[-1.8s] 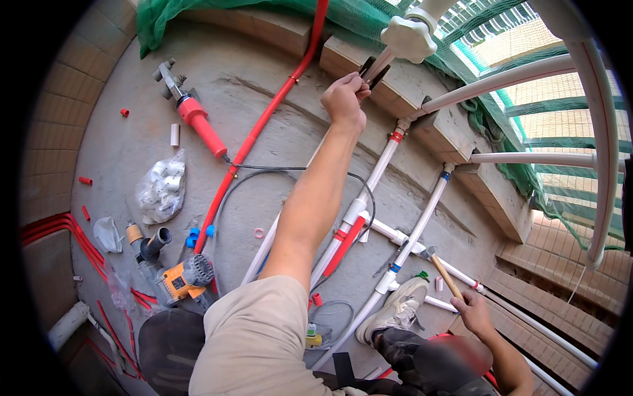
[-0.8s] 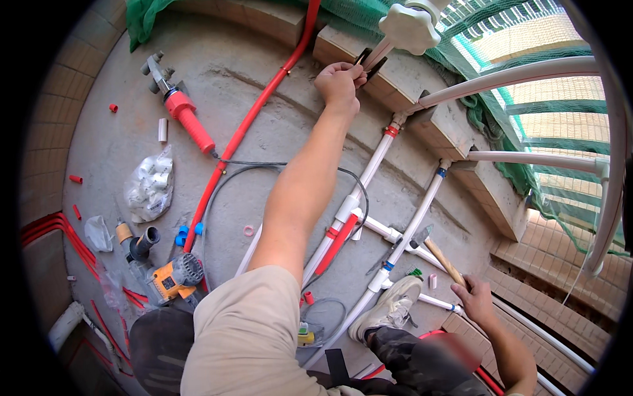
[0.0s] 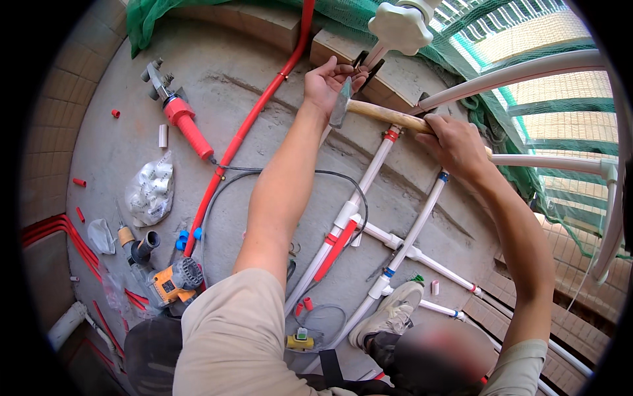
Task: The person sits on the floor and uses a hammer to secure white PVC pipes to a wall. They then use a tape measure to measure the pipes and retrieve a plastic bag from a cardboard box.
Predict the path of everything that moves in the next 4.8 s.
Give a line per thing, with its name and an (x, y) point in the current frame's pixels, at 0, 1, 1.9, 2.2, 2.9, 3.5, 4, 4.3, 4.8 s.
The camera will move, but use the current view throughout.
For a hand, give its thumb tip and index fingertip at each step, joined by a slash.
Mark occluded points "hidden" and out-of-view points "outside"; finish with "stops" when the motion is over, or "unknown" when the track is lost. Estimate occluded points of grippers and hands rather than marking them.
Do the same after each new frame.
wooden-handled hammer: (391, 117) (389, 104) (380, 115) (384, 115) (389, 103) (388, 106) (386, 107) (390, 128) (420, 309)
left hand: (331, 57)/(350, 68) (327, 57)/(347, 67) outside outside outside outside outside outside (402, 9)/(378, 12)
right hand: (422, 136)/(431, 127) (418, 127)/(423, 114) (409, 135)/(414, 122) (414, 136)/(420, 126) (411, 135)/(416, 123) (411, 130)/(418, 120) (408, 131)/(415, 123) (413, 157)/(420, 147) (429, 332)/(440, 322)

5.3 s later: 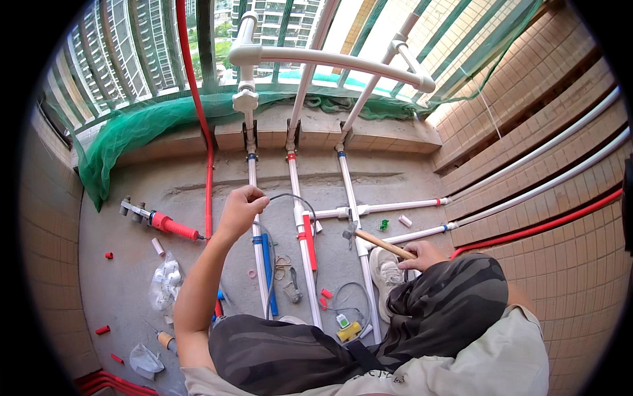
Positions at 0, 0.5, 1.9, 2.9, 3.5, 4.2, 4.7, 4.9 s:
wooden-handled hammer: (386, 246) (381, 236) (375, 224) (363, 150) (363, 151) (364, 150) (367, 163) (365, 157)
left hand: (264, 202)/(262, 203) (247, 260)/(245, 260) (417, 80)/(419, 65) (422, 86)/(426, 69) (425, 90)/(432, 74) (422, 87)/(426, 72) (424, 89)/(427, 75) (420, 87)/(422, 73)
right hand: (399, 269)/(404, 262) (393, 241)/(397, 227) (389, 234)/(388, 222) (373, 158)/(375, 152) (373, 157)/(375, 151) (373, 158)/(374, 150) (376, 167)/(377, 159) (375, 164)/(376, 156)

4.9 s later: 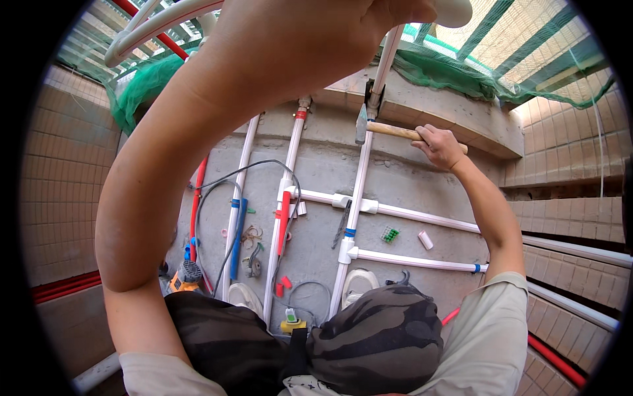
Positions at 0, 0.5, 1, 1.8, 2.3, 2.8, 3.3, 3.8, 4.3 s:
wooden-handled hammer: (401, 132) (401, 125) (403, 130) (403, 120) (410, 200) stops
left hand: (424, 6)/outside (422, 8)/outside (421, 6)/outside (429, 12)/outside (333, 26)/outside (169, 5)/outside (142, 47)/(151, 19) (142, 43)/(150, 19) unknown
right hand: (415, 145)/(419, 135) (415, 136)/(420, 127) (416, 143)/(420, 133) (414, 135)/(419, 125) (416, 210)/(420, 195) (471, 61)/(441, 62) (457, 89)/(425, 98) (400, 208)/(409, 203) (434, 111)/(430, 108)

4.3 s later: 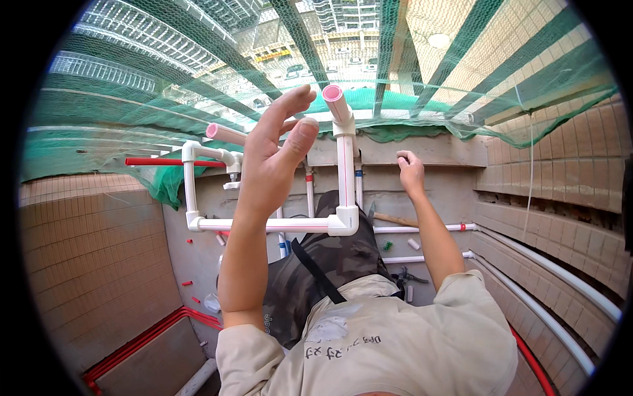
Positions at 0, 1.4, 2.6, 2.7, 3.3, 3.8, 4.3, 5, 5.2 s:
left hand: (307, 119)/(307, 92) (341, 156)/(345, 141) (272, 171)/(262, 140) (250, 252)/(246, 236) (235, 345)/(231, 343) (232, 349)/(232, 346) (249, 301)/(253, 300) (295, 304)/(298, 301) (300, 312)/(302, 317)
right hand: (402, 159)/(399, 155) (347, 161)/(348, 156) (380, 150)/(366, 139) (373, 155)/(362, 145) (354, 144)/(353, 138) (366, 132)/(365, 120) (408, 210)/(414, 197) (372, 243)/(372, 232) (371, 250)/(370, 241)

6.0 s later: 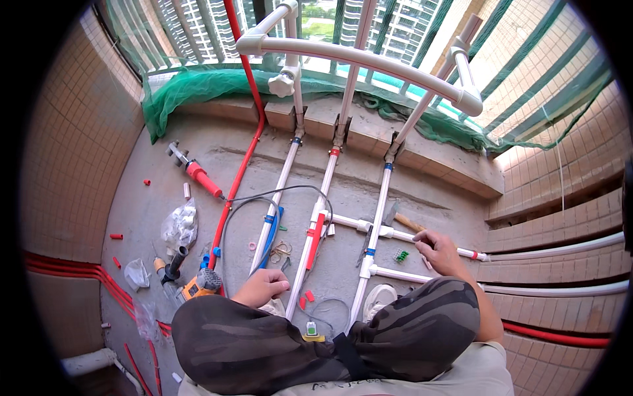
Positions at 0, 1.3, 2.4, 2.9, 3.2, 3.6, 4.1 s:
black pipe cutter: (411, 303) (411, 303) (411, 303) (411, 303) (445, 231) (478, 41) (411, 10)
left hand: (284, 286)/(283, 292) (237, 277)/(231, 274) (259, 289)/(263, 272) (264, 181)/(268, 168) (348, 87)/(342, 81) (376, 3)/outside outside/(387, 4)
right hand: (416, 247)/(415, 242) (436, 230)/(413, 229) (425, 287)/(429, 288) (387, 327)/(415, 301) (430, 312)/(439, 298) (492, 71)/(495, 57) (419, 18)/(422, 24)

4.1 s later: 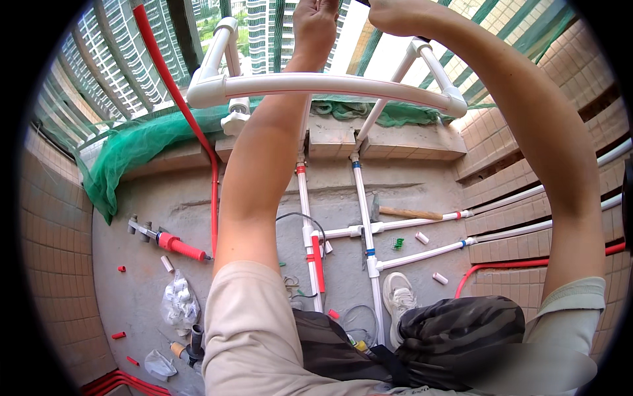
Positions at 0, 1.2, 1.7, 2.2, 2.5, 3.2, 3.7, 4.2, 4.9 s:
black pipe cutter: (364, 3) outside outside (378, 2) (377, 2) outside outside (506, 118) (399, 265)
left hand: outside/(339, 1) outside/(342, 0) outside/(340, 7) outside/(344, 3) outside/(339, 6) outside/(340, 5) outside (317, 192)/(320, 183) (290, 320)/(295, 303)
right hand: (380, 13)/(381, 18) (391, 10)/(393, 16) (387, 8)/(393, 12) (387, 8)/(391, 8) (387, 9)/(396, 10) (390, 5)/(395, 12) (390, 5)/(395, 8) (479, 141)/(481, 149) (380, 283)/(384, 261)

